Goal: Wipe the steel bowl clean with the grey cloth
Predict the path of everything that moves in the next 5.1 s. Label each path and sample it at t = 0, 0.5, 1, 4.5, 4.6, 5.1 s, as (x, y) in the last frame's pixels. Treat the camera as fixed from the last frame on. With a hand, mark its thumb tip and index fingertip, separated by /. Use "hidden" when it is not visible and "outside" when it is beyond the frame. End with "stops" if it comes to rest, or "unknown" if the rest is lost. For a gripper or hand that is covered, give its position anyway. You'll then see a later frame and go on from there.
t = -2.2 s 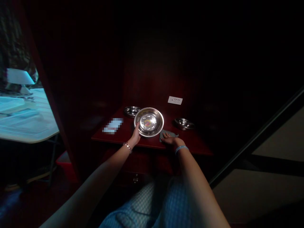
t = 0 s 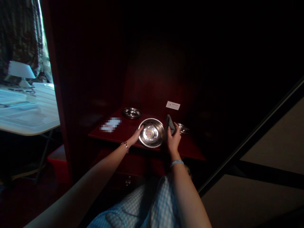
steel bowl with sticker: (152, 133) (152, 133) (152, 133) (149, 128) stops
grey cloth: (171, 125) (153, 130) (153, 130) (157, 133) stops
right hand: (170, 127)/(174, 122) (150, 137)/(149, 131) (148, 137)/(149, 129) (153, 135)/(164, 132) (154, 135)/(164, 132) (159, 133)/(157, 134)

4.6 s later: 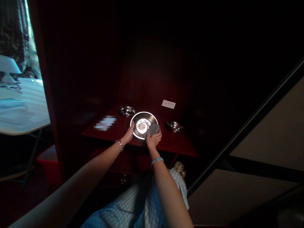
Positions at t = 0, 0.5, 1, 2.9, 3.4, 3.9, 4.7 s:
steel bowl with sticker: (144, 125) (144, 125) (148, 127) (151, 130) stops
grey cloth: (152, 130) (152, 130) (149, 139) (157, 138) stops
left hand: (133, 121)/(138, 121) (134, 120)/(141, 122) (138, 121)/(142, 121) (144, 132)/(146, 129) stops
right hand: (150, 133)/(160, 130) (155, 131)/(153, 133) (150, 133)/(150, 136) (155, 136)/(155, 136) unknown

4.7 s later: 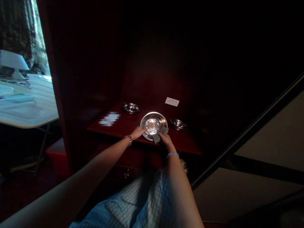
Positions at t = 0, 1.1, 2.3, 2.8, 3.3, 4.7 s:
steel bowl with sticker: (154, 127) (154, 125) (151, 123) stops
grey cloth: (159, 135) (159, 133) (157, 132) (158, 131) (154, 130) (152, 132)
left hand: (147, 128)/(148, 128) (147, 128)/(148, 127) (146, 126)/(146, 125) (147, 125)/(147, 126) (144, 121)/(146, 122) (146, 124)/(146, 125)
right hand: (158, 132)/(157, 134) (157, 132)/(157, 133) (155, 130)/(154, 132) (157, 129)/(159, 131) (154, 128)/(156, 131) (151, 129)/(150, 133)

